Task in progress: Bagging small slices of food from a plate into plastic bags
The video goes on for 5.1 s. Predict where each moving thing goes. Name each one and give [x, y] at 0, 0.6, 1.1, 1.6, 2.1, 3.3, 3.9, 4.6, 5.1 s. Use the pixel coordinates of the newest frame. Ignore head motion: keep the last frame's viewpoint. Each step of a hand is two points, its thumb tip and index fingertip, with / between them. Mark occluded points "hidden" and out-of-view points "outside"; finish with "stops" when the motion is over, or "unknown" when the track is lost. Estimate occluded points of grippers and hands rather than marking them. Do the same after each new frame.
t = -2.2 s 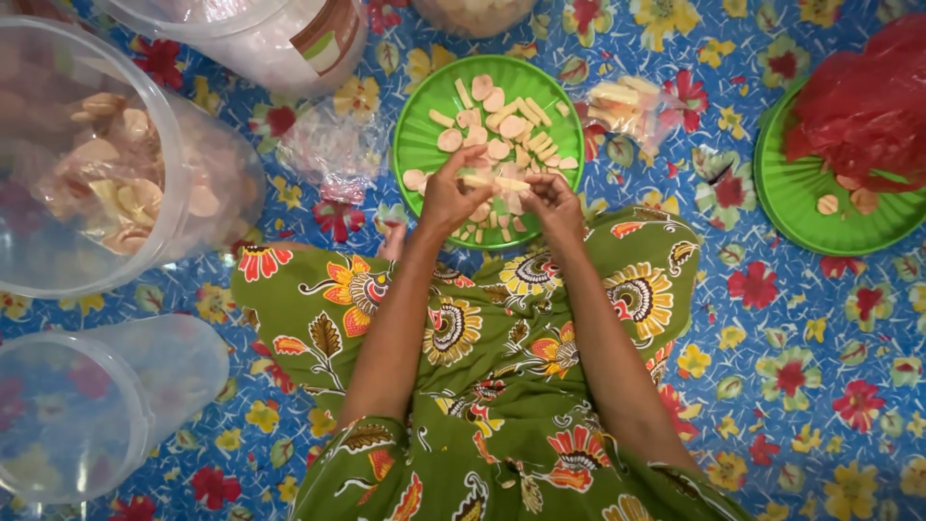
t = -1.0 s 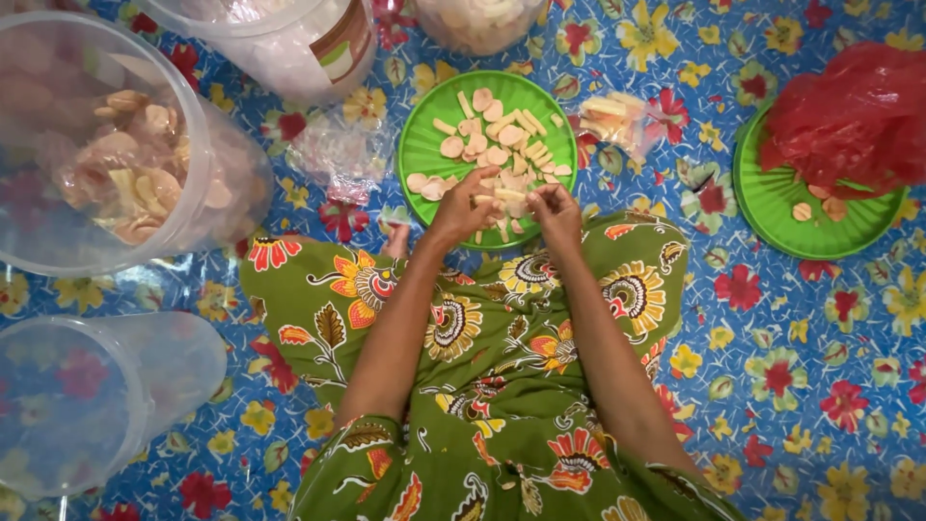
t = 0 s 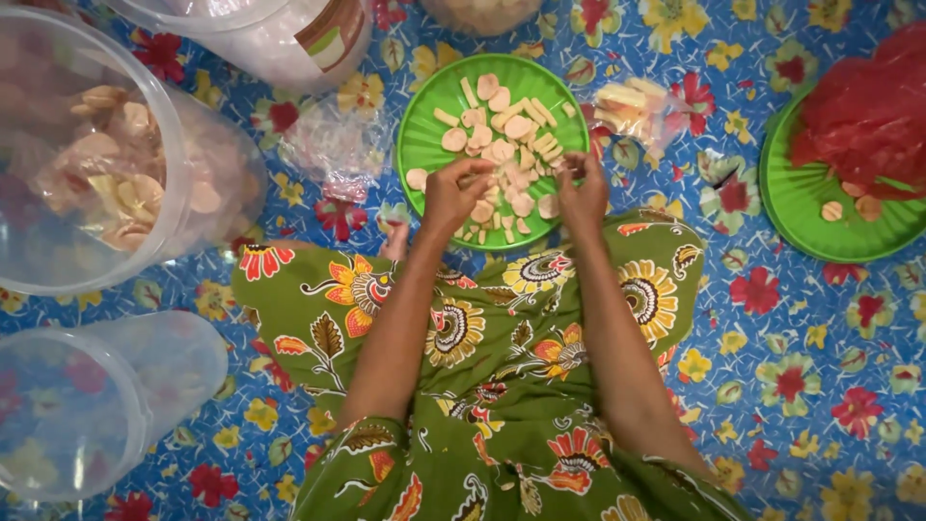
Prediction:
small clear plastic bag of food sticks: [499, 174] [499, 174] [511, 183] [514, 196] [509, 190] [506, 193] [511, 201] stops
pale yellow food stick: hidden hidden [538, 190] [550, 214] [533, 196] [514, 194] hidden hidden hidden
left hand: [489, 179]/[493, 161] [490, 182]/[490, 164] [499, 191]/[502, 173] [502, 207]/[507, 191] [498, 201]/[501, 183] [510, 204]/[505, 156] [512, 221]/[511, 174] [515, 222]/[511, 204] [503, 195]/[505, 187]
right hand: [558, 173]/[560, 159] [546, 171]/[551, 158] [537, 199]/[538, 187] [529, 214]/[534, 205] [534, 207]/[541, 194] [528, 200]/[529, 184] [531, 205]/[537, 199] [513, 221]/[522, 200] [512, 200]/[512, 189]

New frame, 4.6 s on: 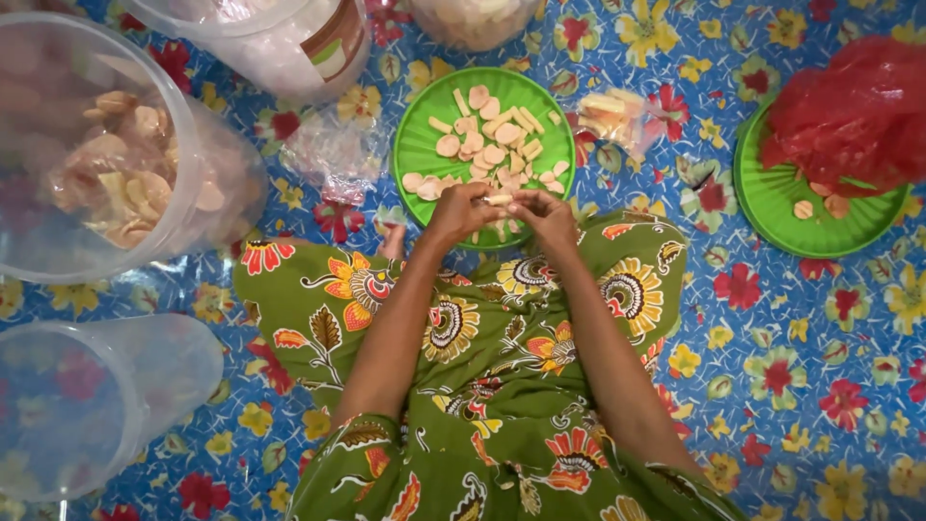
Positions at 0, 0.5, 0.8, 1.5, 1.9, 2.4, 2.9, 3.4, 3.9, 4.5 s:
small clear plastic bag of food sticks: [499, 201] [499, 205] [499, 206] [500, 208] [497, 209] [519, 163] [615, 115] stops
pile of empty clear plastic bags: [336, 151] [336, 151] [336, 151] [336, 151] [336, 151] [336, 151] [336, 151] [336, 151] [352, 152] [317, 138]
left hand: [508, 220]/[504, 203] [496, 195]/[497, 188] [504, 202]/[504, 188] [501, 197]/[500, 193] [492, 193]/[492, 196] [459, 152]/[454, 147] [466, 168]/[468, 157] [346, 110]/[359, 119] [337, 158]/[316, 133] [298, 136]/[279, 122]
right hand: [506, 217]/[514, 197] [505, 198]/[505, 188] [501, 203]/[501, 193] [505, 206]/[508, 200] [507, 214]/[514, 215] [533, 179]/[534, 183] [610, 143]/[616, 134] [552, 180]/[554, 172] [551, 179]/[551, 173] [559, 184]/[561, 174]

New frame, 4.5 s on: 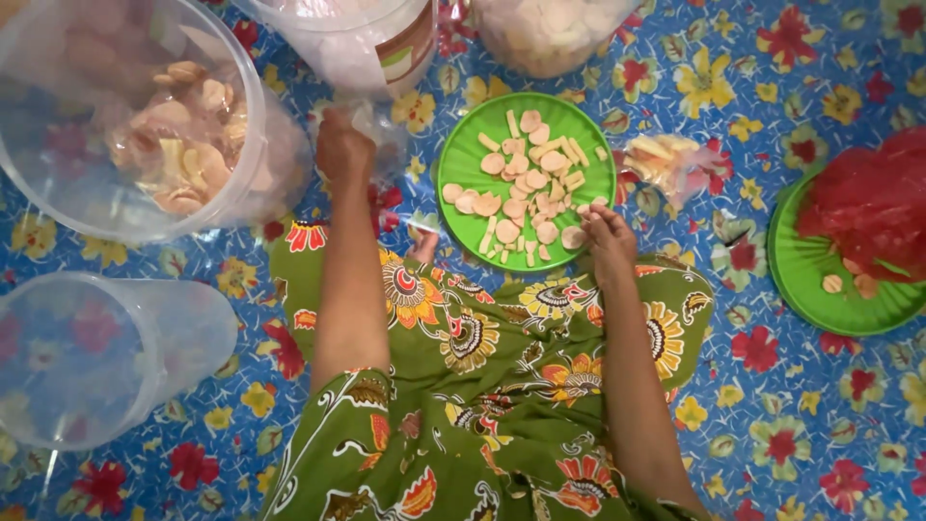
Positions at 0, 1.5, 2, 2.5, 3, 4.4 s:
small clear plastic bag for round slices: [373, 133] [548, 219] [540, 207] [530, 225] [555, 210] [544, 229]
left hand: [347, 128]/[332, 112] [537, 225]/[530, 210] [525, 198]/[524, 184] [524, 225]/[532, 198] [510, 201]/[516, 176] [546, 233]/[535, 234]
right hand: [594, 217]/[597, 208] [559, 227]/[560, 224] [550, 221]/[553, 207] [540, 234]/[537, 229] [563, 228]/[564, 224] [556, 234]/[546, 230]

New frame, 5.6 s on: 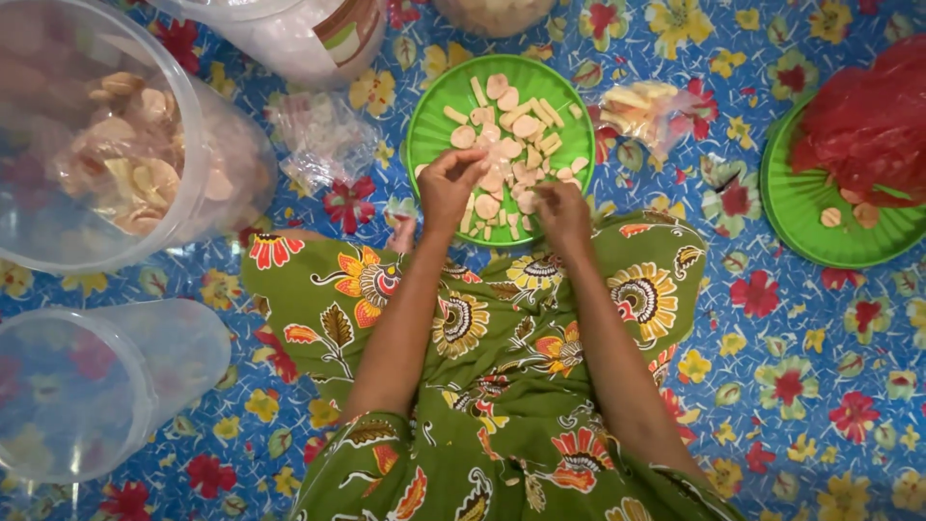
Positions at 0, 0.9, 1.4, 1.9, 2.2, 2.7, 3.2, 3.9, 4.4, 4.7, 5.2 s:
small clear plastic bag for round slices: [496, 156] [523, 188] [524, 191] [522, 187] [525, 177] [483, 149] [469, 149] [520, 182] stops
left hand: [491, 166]/[484, 153] [510, 198]/[508, 184] [515, 200]/[511, 181] [522, 198]/[521, 178] [524, 196]/[525, 172] [472, 156]/[466, 136] [459, 156]/[449, 137] [509, 189]/[512, 169] [513, 192]/[516, 171] [521, 195]/[528, 169] [525, 201]/[530, 170]
right hand: [532, 205]/[534, 191] [538, 206]/[544, 191] [535, 205]/[535, 194] [522, 208]/[544, 169] [532, 194]/[553, 163] [516, 199]/[517, 188] [491, 197]/[490, 176] [548, 196]/[549, 187] [546, 187]/[548, 180] [540, 188]/[540, 180] [535, 197]/[549, 176]

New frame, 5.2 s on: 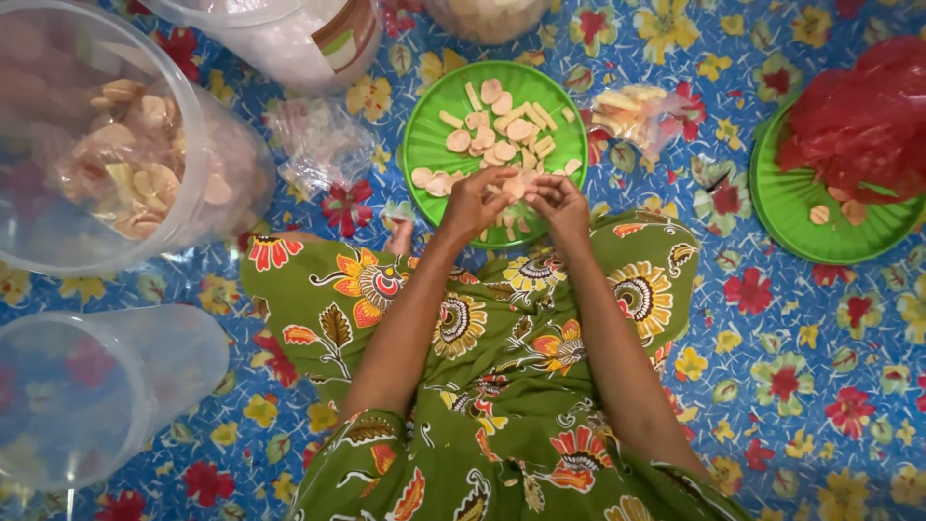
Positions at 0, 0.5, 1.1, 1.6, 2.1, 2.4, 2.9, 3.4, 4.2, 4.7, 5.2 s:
small clear plastic bag for round slices: [517, 185] [471, 158] [477, 167] [485, 164] [497, 165] [508, 172] [509, 183] [512, 193] [510, 202] stops
round pink food slice: [514, 187] [460, 163] [469, 171] [474, 167] [489, 168] [498, 173] [499, 181] [499, 190] hidden hidden hidden
pale oval food slice: hidden hidden hidden [518, 172] [537, 174] [543, 176] [534, 183] [526, 194] hidden hidden hidden
left hand: [516, 202]/[521, 171] [466, 172]/[461, 148] [478, 173]/[473, 151] [480, 171]/[476, 146] [491, 174]/[493, 146] [504, 184]/[503, 151] [505, 190]/[508, 159] [507, 200]/[513, 170] [510, 204]/[510, 183] [508, 192]/[504, 183] [509, 191]/[506, 186]
right hand: [526, 198]/[539, 178] [513, 210]/[514, 198] [493, 209]/[501, 195] [522, 189]/[524, 181] [549, 188]/[556, 173] [552, 189]/[555, 173] [543, 193]/[545, 176] [537, 204]/[538, 186] [521, 205]/[519, 189] stops

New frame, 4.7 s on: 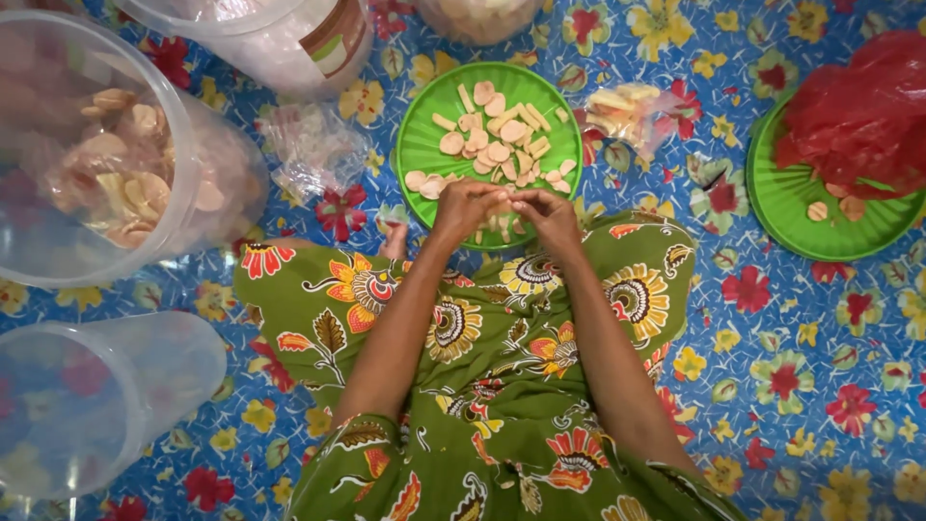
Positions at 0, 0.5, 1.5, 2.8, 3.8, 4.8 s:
small clear plastic bag for round slices: [502, 210] [499, 210] [493, 221] [513, 216] [519, 222] [512, 216]
left hand: [502, 197]/[498, 188] [503, 196]/[500, 190] [505, 198]/[498, 197] [511, 207]/[509, 196] [513, 217]/[514, 196] [504, 196]/[497, 182]
right hand: [509, 206]/[510, 196] [508, 208]/[512, 196] [517, 211]/[525, 193] [521, 188]/[525, 181] [519, 203]/[516, 200] [511, 203]/[513, 194]

